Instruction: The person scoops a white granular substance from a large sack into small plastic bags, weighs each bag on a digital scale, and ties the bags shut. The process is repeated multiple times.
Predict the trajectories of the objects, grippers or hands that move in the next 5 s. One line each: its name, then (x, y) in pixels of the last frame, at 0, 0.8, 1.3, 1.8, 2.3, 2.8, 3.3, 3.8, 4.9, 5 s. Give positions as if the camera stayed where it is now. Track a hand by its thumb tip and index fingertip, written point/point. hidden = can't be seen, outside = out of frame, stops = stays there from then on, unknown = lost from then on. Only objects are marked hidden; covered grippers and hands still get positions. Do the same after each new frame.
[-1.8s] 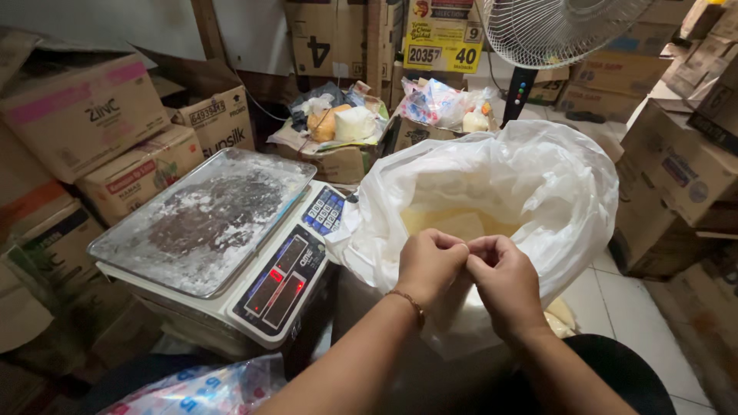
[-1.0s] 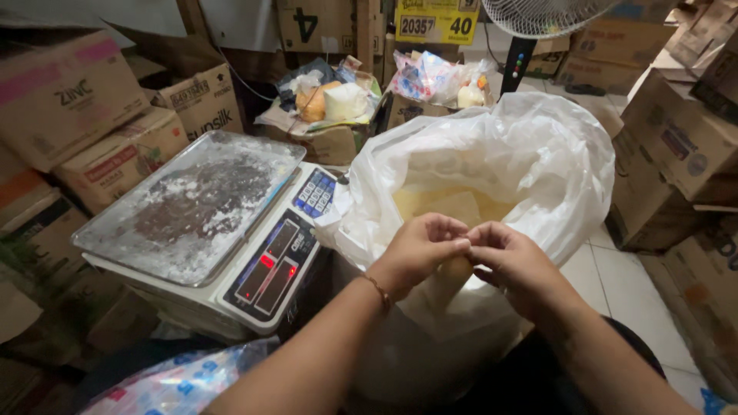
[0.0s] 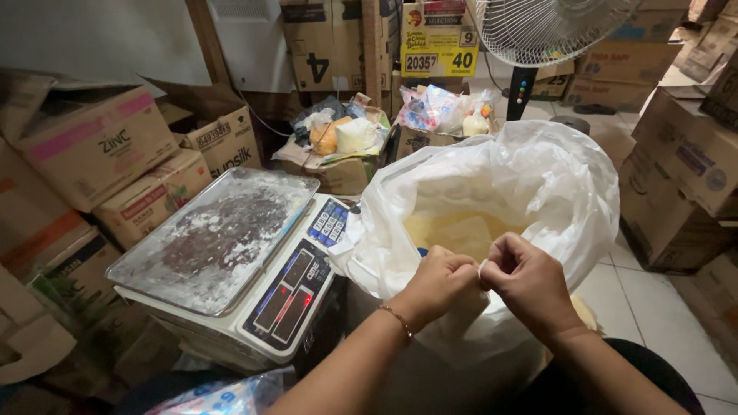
small clear plastic bag of granules: (466, 311) (471, 320) (475, 300) (488, 269) (673, 182) (601, 298) hidden hidden hidden hidden
left hand: (472, 269)/(478, 280) (476, 278)/(474, 287) (477, 270)/(482, 276) (476, 218)/(486, 233) (535, 217)/(525, 193) (514, 258)/(501, 234) (497, 258)/(487, 241) (371, 246)/(348, 221) (228, 361)/(235, 352) (245, 365)/(250, 362)
right hand: (485, 265)/(494, 267) (484, 253)/(483, 269) (479, 238)/(483, 258) (518, 180)/(505, 181) (671, 208)/(627, 207) (594, 290)/(596, 301) (562, 297)/(568, 301) (613, 171)/(629, 142) (299, 395)/(303, 401) (282, 403)/(295, 410)

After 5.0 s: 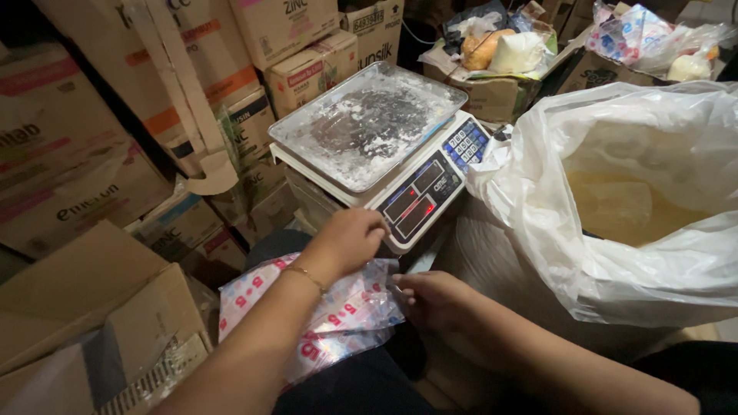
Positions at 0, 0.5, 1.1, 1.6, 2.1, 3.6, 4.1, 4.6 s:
small clear plastic bag of granules: hidden (394, 274) (416, 272) (483, 239) (508, 271) (521, 249) (506, 240) (494, 217)
clear plastic scoop container: (617, 204) (617, 204) (617, 204) (617, 204) (617, 204) (617, 204) (611, 201) (589, 177)
left hand: (384, 230)/(385, 230) (379, 257)/(381, 248) (386, 266)/(382, 252) (398, 238)/(392, 226) (529, 196)/(521, 210) (517, 214)/(531, 217) (480, 208)/(511, 213) (468, 196)/(498, 197)
right hand: (394, 275)/(403, 285) (398, 272)/(397, 278) (433, 254)/(433, 259) (533, 191)/(541, 194) (519, 220)/(522, 210) (580, 216)/(559, 211) (611, 181)/(620, 184) (577, 157)/(594, 152)

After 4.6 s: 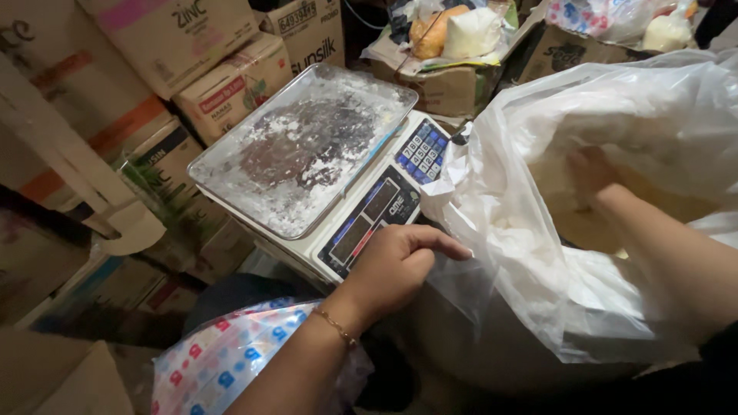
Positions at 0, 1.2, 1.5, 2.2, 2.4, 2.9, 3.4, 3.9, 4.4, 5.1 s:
small clear plastic bag of granules: (461, 282) (605, 152) (599, 209) (622, 229) (620, 230) (610, 227) (597, 217) (600, 199) (732, 215) outside
clear plastic scoop container: (571, 179) (636, 176) outside outside outside outside outside outside outside hidden
left hand: (426, 257)/(464, 254) (550, 101)/(598, 82) (600, 156)/(613, 143) (638, 161)/(624, 174) (636, 161)/(628, 172) (612, 161)/(613, 175) (602, 155)/(606, 167) (617, 131)/(606, 143) (684, 146)/(620, 102) outside
right hand: (556, 159)/(573, 150) (618, 191)/(607, 180) outside outside outside outside (684, 175)/(654, 146) (678, 180)/(661, 143) outside outside

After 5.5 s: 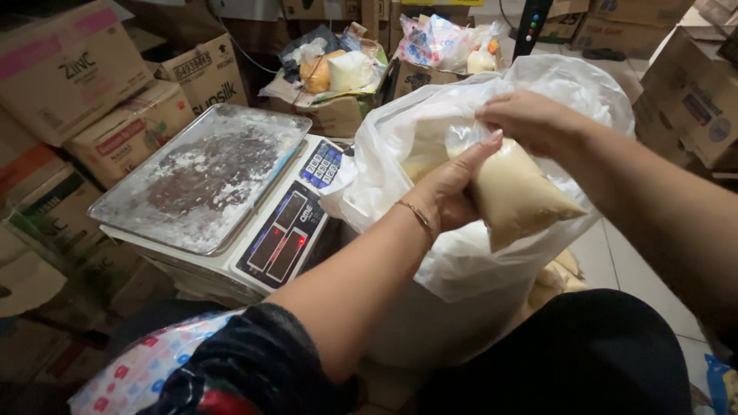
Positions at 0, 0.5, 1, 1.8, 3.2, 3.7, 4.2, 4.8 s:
small clear plastic bag of granules: (515, 194) (524, 194) (514, 132) (232, 128) (194, 185) stops
left hand: (496, 133)/(515, 148) (509, 135)/(524, 148) (517, 182)/(519, 127) (222, 149)/(287, 152) (351, 204)/(337, 142) (438, 261)/(446, 224) (404, 268)/(405, 230) (418, 258)/(412, 218)
right hand: (483, 115)/(486, 127) (494, 108)/(492, 118) (580, 35)/(578, 68) (218, 6)/(240, 34) (417, 156)/(420, 161) (457, 214)/(456, 213) (421, 217)/(434, 214) (447, 200)/(452, 199)

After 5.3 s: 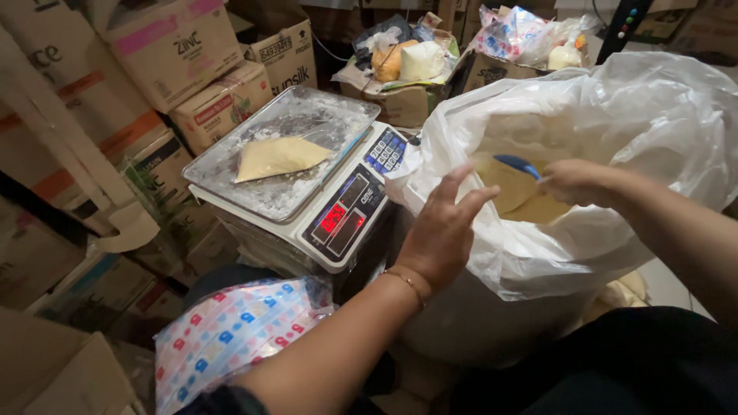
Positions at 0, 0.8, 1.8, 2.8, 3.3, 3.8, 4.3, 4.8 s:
small clear plastic bag of granules: (280, 158) (273, 158) (284, 156) (278, 160) (278, 160) (278, 160) (272, 152) (266, 144)
blue plastic spoon: (521, 166) (495, 107) (349, 145) (536, 150) (487, 127) (534, 158) hidden hidden
left hand: (470, 218)/(494, 191) (292, 183)/(286, 152) (262, 174)/(262, 158) (479, 265)/(485, 208) (456, 263)/(463, 210) (375, 209)/(381, 193) (339, 125)/(333, 114) (280, 82)/(284, 78)
right hand: (537, 190)/(545, 198) (497, 84)/(518, 89) (385, 147)/(382, 156) (565, 182)/(564, 167) (544, 131)/(533, 146) (578, 169)/(568, 181) (389, 167)/(383, 155) (305, 123)/(311, 132)

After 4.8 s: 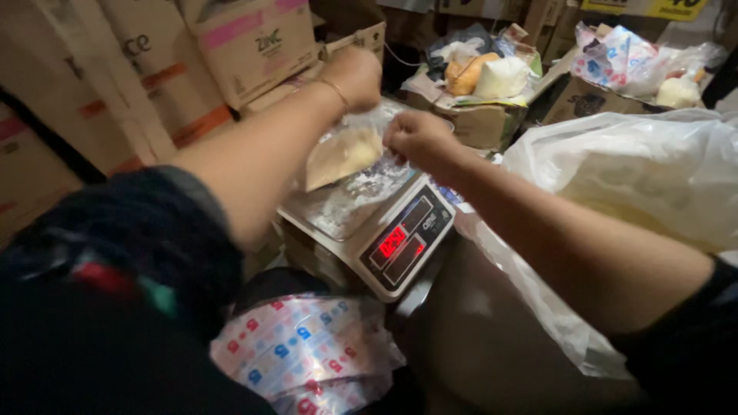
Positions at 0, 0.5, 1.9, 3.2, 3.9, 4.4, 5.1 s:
small clear plastic bag of granules: (344, 156) (351, 131) (495, 198) (715, 266) outside outside (638, 251)
left hand: (364, 88)/(368, 84) (349, 24)/(345, 19) (508, 85)/(492, 80) outside outside/(734, 269) (728, 196)/outside (690, 203)/(684, 229)
right hand: (385, 136)/(390, 146) (354, 90)/(355, 63) (507, 104)/(501, 100) (671, 224)/(651, 208) (617, 246)/(611, 239) outside/(710, 174) outside

